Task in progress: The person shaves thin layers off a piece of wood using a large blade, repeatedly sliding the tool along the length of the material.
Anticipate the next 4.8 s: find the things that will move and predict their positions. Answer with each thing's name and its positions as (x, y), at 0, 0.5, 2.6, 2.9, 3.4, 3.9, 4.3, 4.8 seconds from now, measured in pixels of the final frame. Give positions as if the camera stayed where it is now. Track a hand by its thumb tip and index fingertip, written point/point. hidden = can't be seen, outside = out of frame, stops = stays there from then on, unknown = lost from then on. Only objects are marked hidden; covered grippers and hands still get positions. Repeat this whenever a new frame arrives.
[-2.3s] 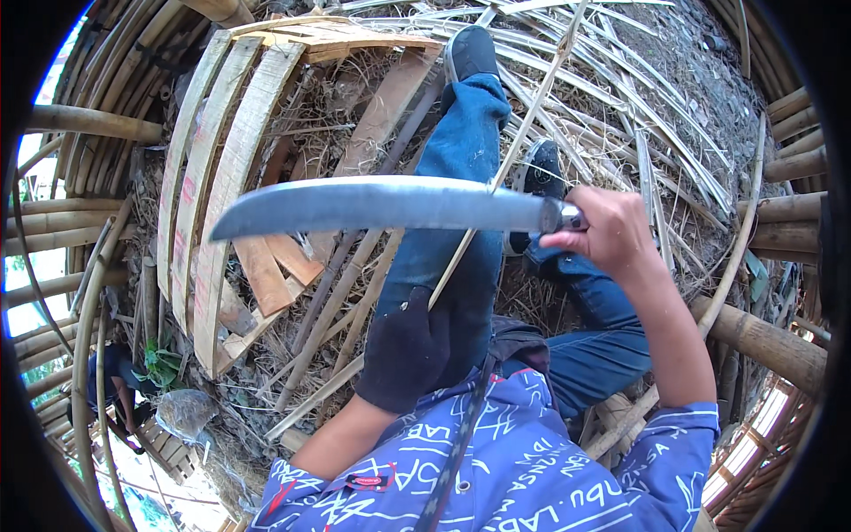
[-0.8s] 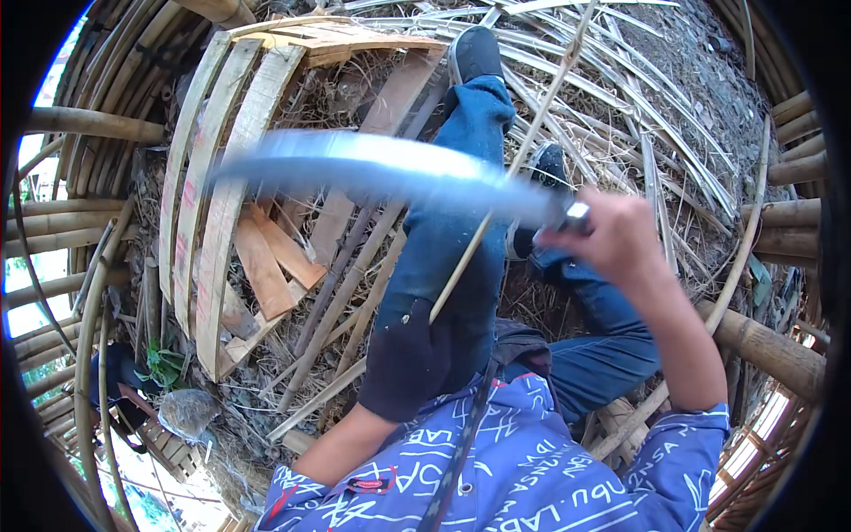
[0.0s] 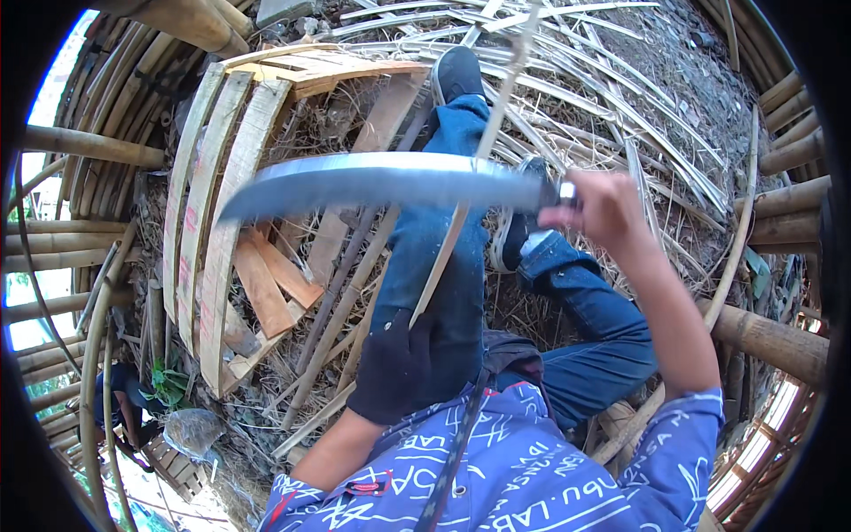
machete: (399, 181) (393, 190) (597, 30) (616, 103) (534, 134) (585, 161) (661, 188) (737, 222)
long bamboo strip: (476, 173) (467, 165) (447, 164) (454, 153) (446, 169) (410, 171) (534, 215) (620, 261)
left hand: (426, 327)/(418, 325) (413, 328)/(414, 311) (403, 319)/(401, 305) (401, 308)/(394, 322) (388, 299)/(385, 324) (383, 296)/(395, 339) (494, 317)/(470, 341) (539, 356)/(515, 334)
right hand: (535, 217)/(582, 197) (525, 234)/(569, 209) (629, 98)/(636, 130) (598, 218)/(573, 245) (538, 277)/(531, 297) (562, 308)/(546, 321) (560, 328)/(566, 336) (575, 301)/(594, 315)

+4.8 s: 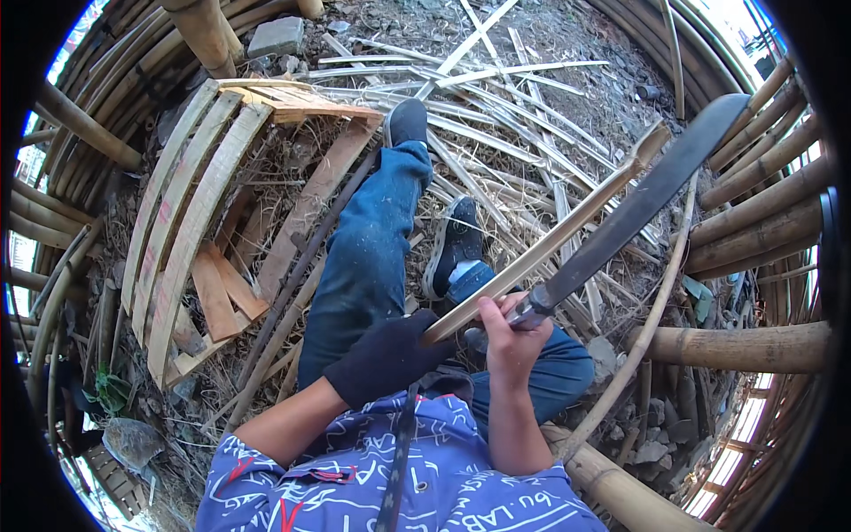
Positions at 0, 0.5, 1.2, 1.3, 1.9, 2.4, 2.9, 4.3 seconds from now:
machete: (632, 215) (624, 203) (532, 150) (544, 141) (539, 135) (517, 134) (519, 135) (442, 176)
long bamboo strip: (525, 263) (485, 258) (445, 250) (446, 251) (424, 266) (418, 262) stops
left hand: (454, 346)/(434, 331) (417, 342)/(400, 343) (371, 333)/(356, 320) (356, 334)/(345, 319) (332, 337)/(318, 322) stops
right hand: (484, 297)/(503, 308) (502, 305)/(514, 317) (541, 285)/(547, 277) (536, 269)/(549, 268) (527, 247)/(531, 241) (521, 238)/(523, 225) (531, 237)/(533, 235) (486, 270)/(485, 252)

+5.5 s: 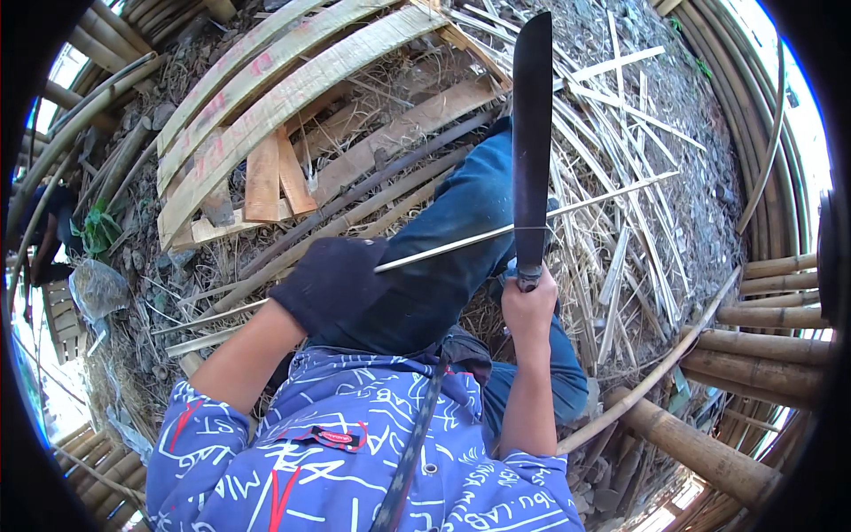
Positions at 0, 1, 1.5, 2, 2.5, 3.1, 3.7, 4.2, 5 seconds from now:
machete: (532, 149) (540, 164) (583, 171) (525, 177) (552, 169) (553, 179) (507, 163) (506, 168) (492, 172)
long bamboo strip: (445, 247) (433, 245) (439, 247) (439, 249) (441, 246) (456, 237) (459, 236) (444, 237) (460, 242)
left hand: (387, 272)/(376, 251) (320, 277)/(324, 263) (334, 276)/(341, 263) (349, 275)/(354, 260) (402, 259)/(403, 250) (443, 238)/(433, 242) (442, 243)/(437, 237) (311, 277)/(308, 258) (368, 269)/(361, 264)
right hand: (516, 273)/(520, 258) (522, 288)/(525, 273) (546, 287)/(546, 272) (521, 291)/(522, 276) (529, 287)/(530, 271) (543, 284)/(538, 279) (503, 290)/(502, 279) (499, 292)/(500, 279) (498, 299)/(501, 277)

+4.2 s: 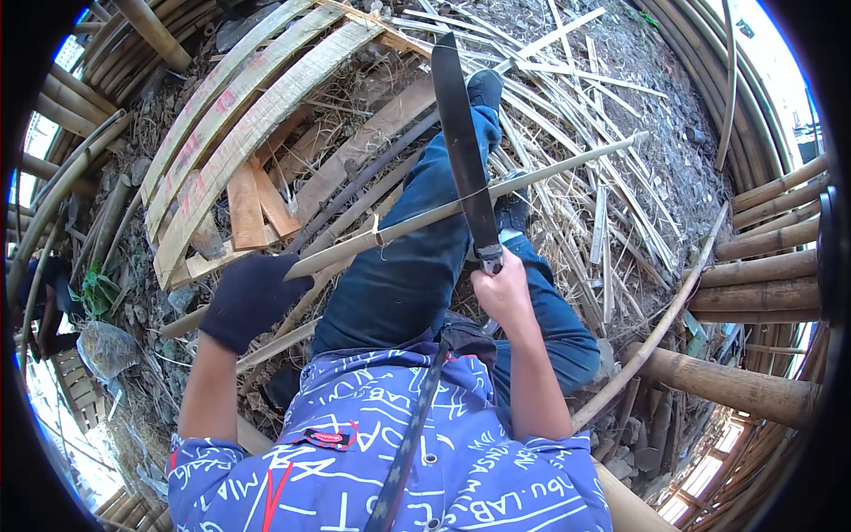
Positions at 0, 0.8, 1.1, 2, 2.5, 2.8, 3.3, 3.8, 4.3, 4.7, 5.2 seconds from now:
machete: (464, 149) (452, 155) (495, 150) (511, 170) (473, 190) (481, 196) (471, 199) (454, 203) (495, 202) (457, 211) (466, 217)
long bamboo strip: (419, 222) (433, 222) (439, 221) (435, 218) (437, 221) (437, 217) (434, 220) (434, 215) (452, 211) (443, 222) (449, 224)
left hand: (304, 282)/(298, 266) (354, 264)/(346, 260) (358, 265)/(351, 260) (353, 265)/(348, 259) (357, 263)/(349, 255) (359, 262)/(351, 250) (364, 260)/(352, 251) (356, 257)/(347, 251) (288, 288)/(284, 281) (303, 293)/(293, 286) (299, 291)/(293, 286)
right hand: (483, 265)/(481, 253) (483, 271)/(482, 251) (494, 263)/(493, 245) (498, 262)/(498, 244) (486, 265)/(484, 249) (482, 267)/(482, 257) (469, 270)/(466, 255) (449, 277)/(447, 265) (479, 278)/(478, 258) (474, 285)/(471, 268) (477, 293)/(472, 278)

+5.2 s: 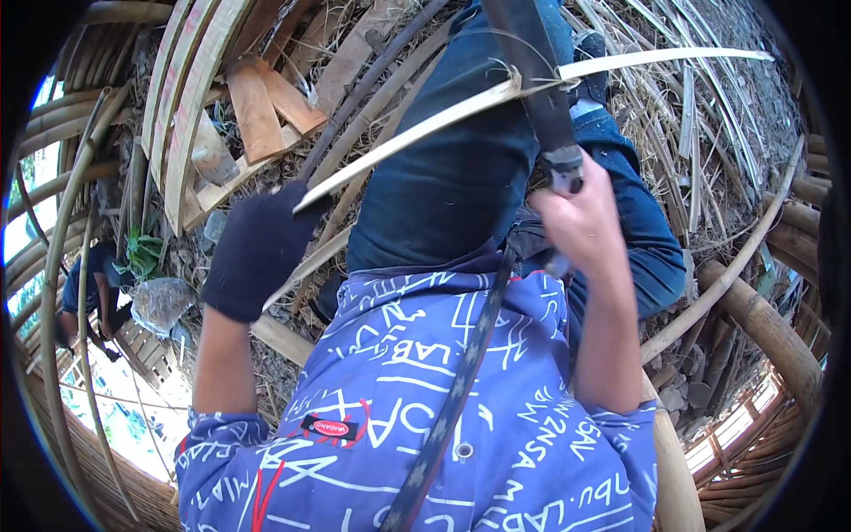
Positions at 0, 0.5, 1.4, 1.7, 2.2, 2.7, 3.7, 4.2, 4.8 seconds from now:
machete: (536, 77) (537, 85) (805, 215) hidden (788, 132) (780, 214) hidden (764, 153) (628, 35)
long bamboo strip: (512, 88) (498, 76) outside outside (596, 87) (698, 73) hidden outside (575, 66)
left hand: (314, 201)/(307, 195) (321, 200)/(313, 195) (220, 101)/(192, 114) (204, 13)/(157, 22) outside unknown
right hand: (557, 185)/(549, 163) (561, 191)/(553, 160) (701, 260)/(716, 251) (742, 277)/(749, 282) (719, 240)/(725, 244) (727, 274)/(728, 282) unknown

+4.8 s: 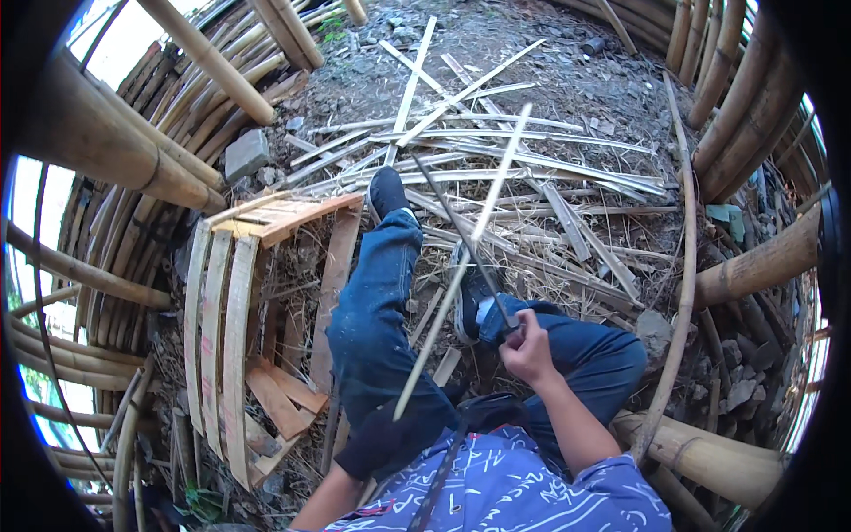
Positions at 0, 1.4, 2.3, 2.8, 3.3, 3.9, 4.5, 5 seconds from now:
machete: (468, 247) (398, 254) (469, 184) (455, 155) (385, 297) (475, 146) (398, 250) (426, 272)
long bamboo strip: (445, 303) (426, 291) (434, 337) (430, 331) (414, 327) (438, 327) (421, 350) (437, 347)
left hand: (412, 422)/(416, 410) (423, 431)/(425, 412) (404, 430)/(406, 424) (397, 432)/(399, 426) (408, 427)/(404, 423) (407, 445)/(403, 427) (409, 452)/(400, 430) (419, 448)/(407, 425)
right hand: (504, 339)/(514, 321) (507, 287)/(514, 285) (551, 228)/(556, 227) (528, 243)/(537, 230) (492, 305)/(496, 294) (542, 222)/(548, 212) (507, 280)/(509, 266) (518, 233)/(528, 233)

